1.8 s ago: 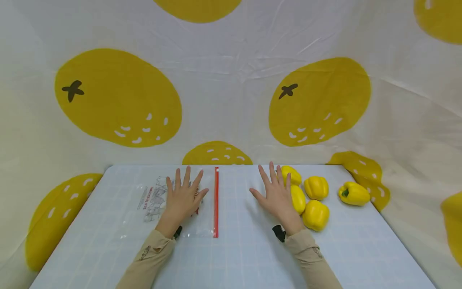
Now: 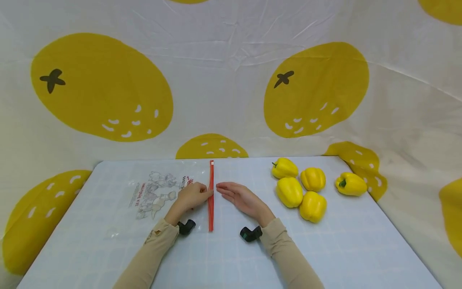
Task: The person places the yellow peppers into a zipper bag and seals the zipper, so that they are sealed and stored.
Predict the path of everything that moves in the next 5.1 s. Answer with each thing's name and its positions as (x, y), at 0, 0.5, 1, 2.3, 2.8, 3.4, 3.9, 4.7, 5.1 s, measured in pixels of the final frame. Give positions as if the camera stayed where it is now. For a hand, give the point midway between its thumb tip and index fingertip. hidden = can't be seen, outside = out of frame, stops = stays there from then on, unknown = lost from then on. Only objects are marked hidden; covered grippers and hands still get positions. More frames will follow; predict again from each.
clear zipper bag with red seal: (165, 197) (165, 196) (166, 197) (174, 193) (177, 191) stops
yellow bell pepper: (289, 192) (289, 192) (289, 192) (289, 192) (289, 192) (289, 192) (289, 192) (288, 191) (284, 179)
left hand: (206, 198) (207, 199) (206, 194) (215, 202) (221, 209) (225, 199) stops
right hand: (223, 186) (216, 192) (216, 192) (220, 191) (222, 195) (224, 193) (264, 166) (286, 182) (284, 167)

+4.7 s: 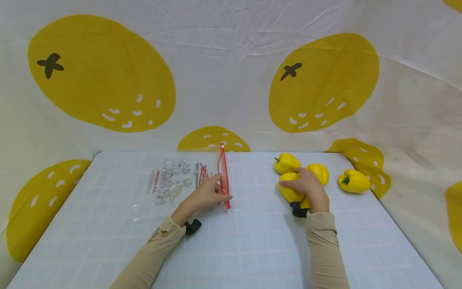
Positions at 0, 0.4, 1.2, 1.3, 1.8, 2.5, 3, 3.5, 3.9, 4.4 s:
yellow bell pepper: (291, 187) (287, 174) (241, 160) (239, 159) (230, 165) (226, 167) (219, 169) (212, 169) (208, 167) (208, 167)
right hand: (289, 178) (287, 163) (247, 156) (245, 158) (238, 163) (233, 168) (229, 170) (228, 172) (233, 171) (281, 154)

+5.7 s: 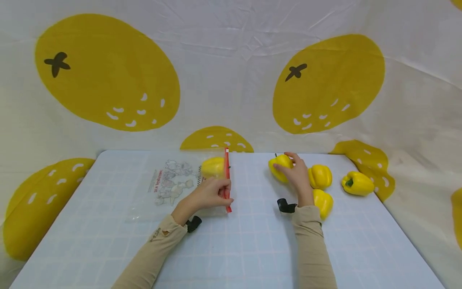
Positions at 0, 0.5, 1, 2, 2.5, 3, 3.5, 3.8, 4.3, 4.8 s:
yellow bell pepper: (214, 168) (214, 168) (214, 168) (214, 168) (214, 168) (192, 169) (188, 170) (188, 170) (193, 167) (193, 166)
yellow bell pepper: (281, 168) (253, 157) (239, 167) (228, 167) (222, 167) (215, 166) (213, 167) (213, 167) (218, 165) (219, 167)
right hand: (281, 159) (258, 149) (242, 160) (234, 163) (229, 169) (229, 169) (227, 171) (224, 173) (228, 168) (242, 170)

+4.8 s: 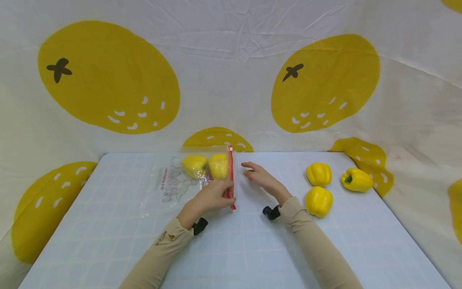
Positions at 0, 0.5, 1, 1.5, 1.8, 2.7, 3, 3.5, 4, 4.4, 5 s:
yellow bell pepper: (318, 201) (318, 201) (317, 202) (309, 199) (288, 181) (240, 174) (236, 177) (227, 181) (212, 177) (208, 178) (205, 178)
left hand: (231, 201) (232, 200) (231, 199) (230, 198) (231, 198) (232, 197) stops
right hand: (242, 169) (319, 174) (322, 199) (312, 195) (288, 175) (239, 171) (234, 174) (232, 180) (229, 185) (231, 190) (252, 167)

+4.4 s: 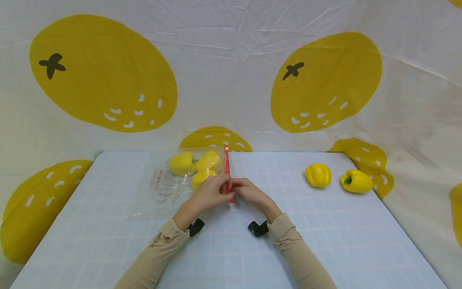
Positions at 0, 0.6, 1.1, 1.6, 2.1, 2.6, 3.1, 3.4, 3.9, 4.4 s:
yellow bell pepper: (318, 175) (318, 175) (318, 175) (316, 174) (309, 171) (274, 152) (236, 170) (232, 177) (226, 181) (224, 179)
right hand: (228, 191) (250, 168) (315, 159) (317, 166) (312, 161) (276, 143) (239, 162) (231, 169) (232, 173) (231, 178)

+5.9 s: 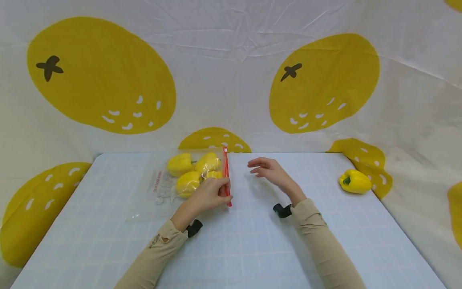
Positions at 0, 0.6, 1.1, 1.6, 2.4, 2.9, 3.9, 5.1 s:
yellow bell pepper: (355, 181) (355, 181) (353, 180) (349, 165) (285, 138) (244, 166) (235, 181) (220, 181)
right hand: (252, 168) (347, 172) (353, 182) (349, 165) (288, 130) (244, 158) (237, 175) (239, 176)

